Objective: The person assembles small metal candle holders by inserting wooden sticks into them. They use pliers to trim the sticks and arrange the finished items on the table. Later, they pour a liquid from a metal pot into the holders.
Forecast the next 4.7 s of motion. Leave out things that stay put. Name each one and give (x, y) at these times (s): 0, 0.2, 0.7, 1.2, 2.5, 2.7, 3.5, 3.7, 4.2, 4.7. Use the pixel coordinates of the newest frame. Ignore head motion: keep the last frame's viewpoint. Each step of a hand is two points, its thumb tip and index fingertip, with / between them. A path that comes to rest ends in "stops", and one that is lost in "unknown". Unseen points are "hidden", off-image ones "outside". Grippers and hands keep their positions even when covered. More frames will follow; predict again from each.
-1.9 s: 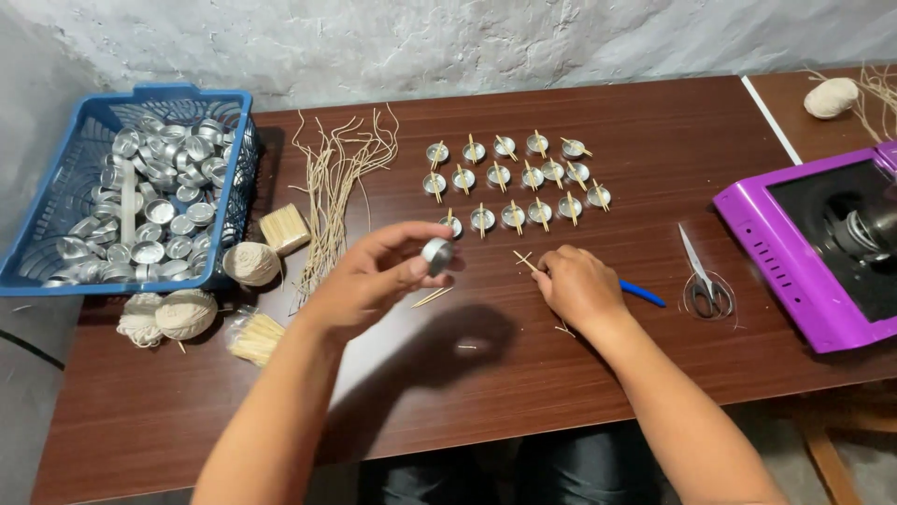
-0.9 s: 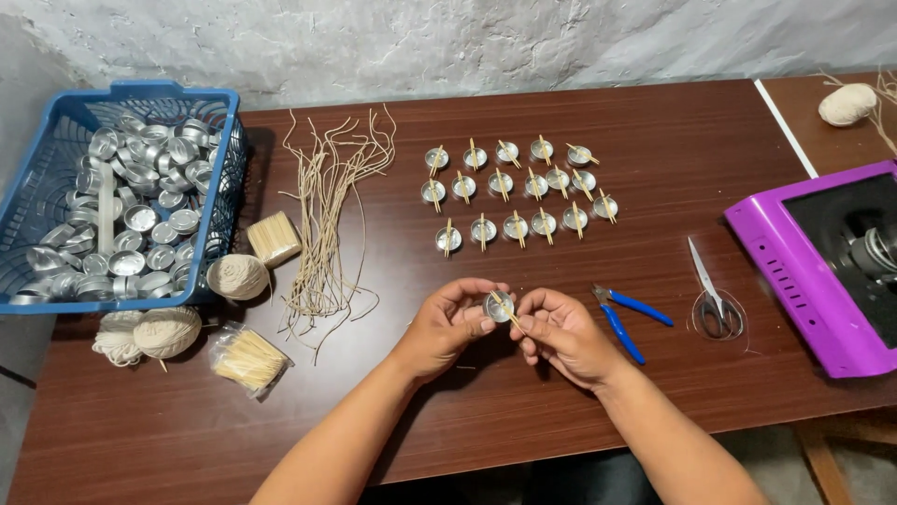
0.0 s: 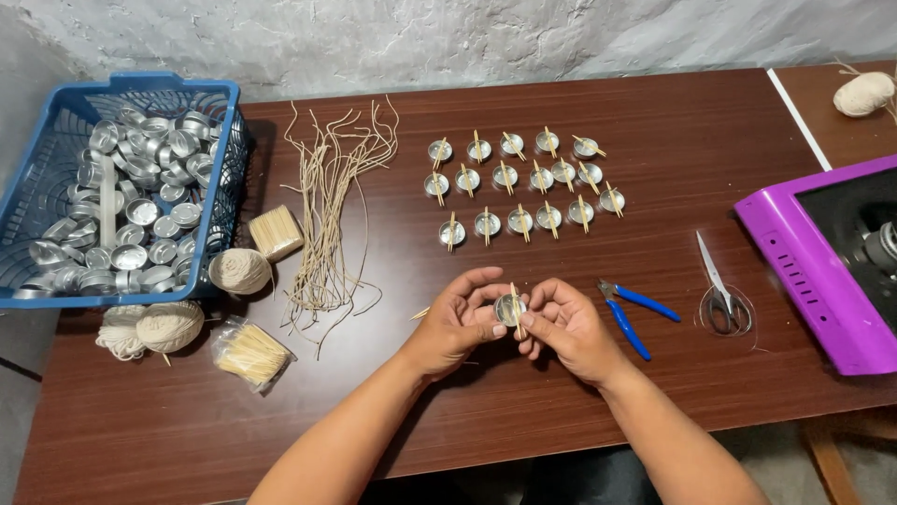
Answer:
wooden stick pair with wick: (516, 310) (516, 311) (516, 311) (517, 317) (512, 326) (510, 327) (509, 323) (508, 324) (506, 317) (502, 308)
left hand: (505, 332)/(500, 268) (507, 335)/(502, 271) (505, 320)/(503, 279) (507, 328)/(508, 286) (509, 334)/(506, 298) (511, 336)/(507, 298) (508, 334)/(505, 304) (508, 336)/(505, 304) (508, 328)/(502, 298) (507, 318)/(496, 293)
right hand: (522, 316)/(527, 304) (522, 316)/(527, 303) (524, 313)/(529, 305) (534, 307)/(524, 276) (518, 314)/(511, 311) (518, 315)/(511, 312) (523, 310)/(517, 297) (518, 315)/(510, 304) (515, 320)/(516, 285) (507, 335)/(508, 284)

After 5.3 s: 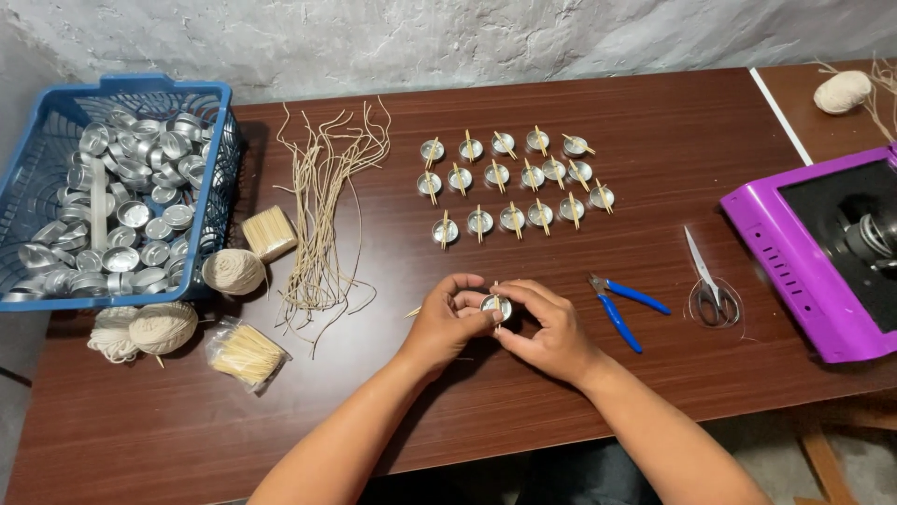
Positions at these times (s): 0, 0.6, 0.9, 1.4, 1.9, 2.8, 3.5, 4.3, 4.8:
small metal tealight cup: (496, 309) (517, 288) (584, 248) (617, 234) (613, 239) (613, 239) (613, 239) (635, 202) (618, 148)
wooden stick pair with wick: (496, 307) (517, 287) (587, 245) (619, 231) (614, 236) (614, 236) (614, 236) (637, 198) (619, 144)
left hand: (499, 317)/(480, 283) (494, 299)/(479, 281) (489, 308)/(478, 289) (483, 304)/(475, 290) (473, 298)/(467, 289) (419, 307)/(414, 304) (417, 317)/(410, 313) stops
right hand: (492, 329)/(494, 290) (509, 309)/(521, 262) (579, 265)/(599, 223) (612, 250)/(630, 213) (621, 261)/(631, 214) (610, 264)/(634, 212) (606, 267)/(630, 213) (631, 218)/(654, 173) (614, 159)/(629, 124)

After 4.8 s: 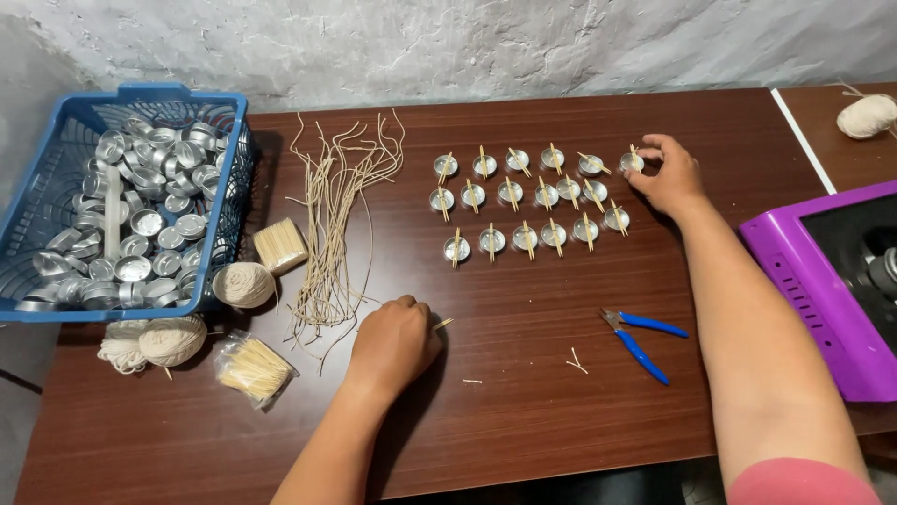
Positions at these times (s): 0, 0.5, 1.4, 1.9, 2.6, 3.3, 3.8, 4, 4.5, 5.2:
right hand: (628, 176)/(644, 140) (620, 177)/(638, 140) (600, 175)/(598, 152) (635, 156)/(630, 127) (647, 176)/(653, 153) (643, 227)/(624, 210) (636, 229)/(617, 211) (637, 232)/(619, 215) (609, 192)/(604, 160) (469, 158)/(456, 130)

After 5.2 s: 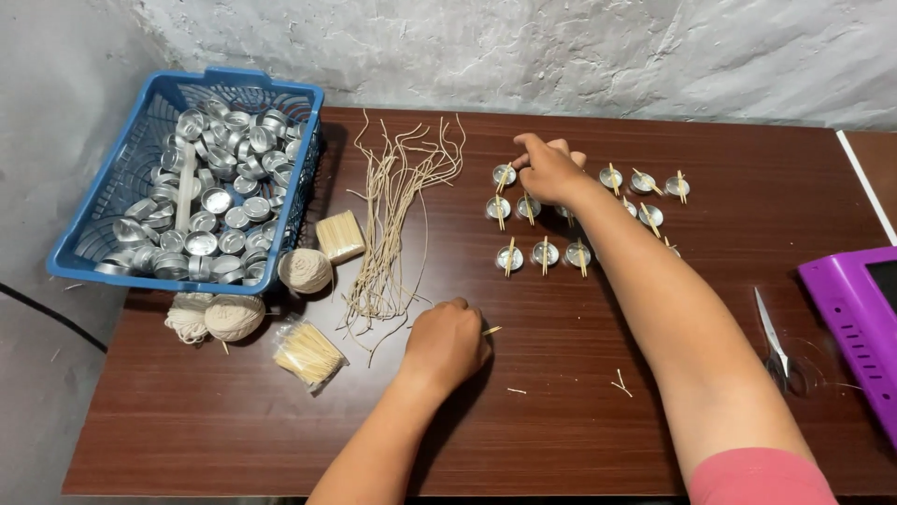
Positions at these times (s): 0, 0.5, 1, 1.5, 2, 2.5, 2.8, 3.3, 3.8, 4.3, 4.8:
few loose wooden toothpicks: (491, 331) (491, 331) (491, 331) (474, 328) (483, 334) (457, 308) (461, 313) (460, 313) (460, 312) (457, 312) (469, 322)
short wick offcuts: (621, 383) (621, 383) (589, 381) (522, 391) (513, 378) (480, 322) (482, 322) (475, 325) (473, 320) (468, 317) (475, 324)
single short wick piece: (517, 391) (517, 391) (517, 391) (517, 391) (512, 378) (479, 321) (480, 321) (472, 322) (470, 317) (465, 314) hidden
left hand: (475, 345)/(468, 332) (467, 341)/(463, 334) (453, 332)/(446, 331) (449, 330)/(445, 324) (465, 337)/(465, 331) (451, 324)/(443, 317) (451, 329)/(444, 316) (454, 332)/(446, 316) (457, 335)/(449, 315) (453, 334)/(445, 311) (465, 338)/(463, 336)
right hand: (528, 171)/(517, 142) (644, 280)/(626, 238) (589, 384)/(589, 380) (527, 393)/(532, 392) (516, 376)/(527, 382) (486, 316)/(485, 313) (492, 334)/(494, 329) (491, 332)/(478, 323) (491, 332)/(478, 321) (491, 336)/(469, 317) (595, 406)/(573, 379)

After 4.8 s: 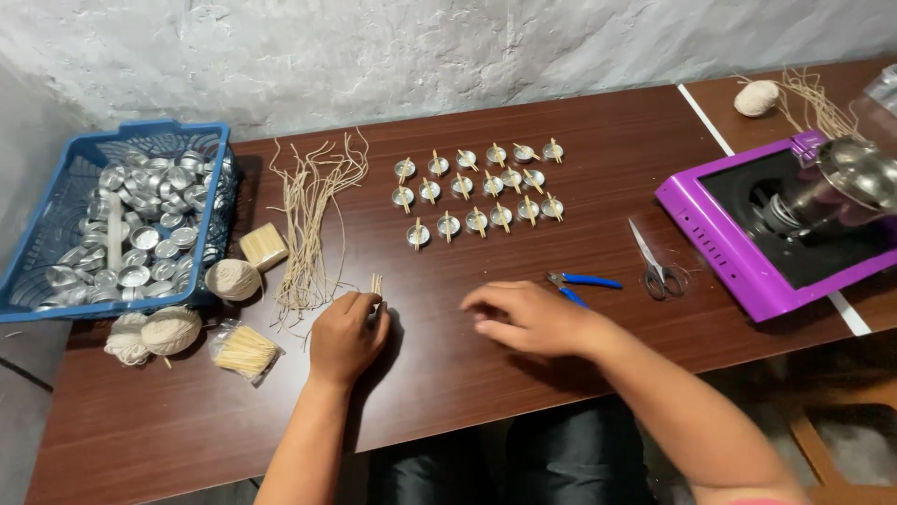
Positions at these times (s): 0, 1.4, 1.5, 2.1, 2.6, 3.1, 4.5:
steel pouring pot with handle: (861, 174) (867, 188) (866, 189) (861, 188) (856, 183) (855, 182) (836, 127)
right hand: (479, 324)/(461, 309) outside outside outside (886, 246)/outside (880, 244)/outside (878, 185)/outside

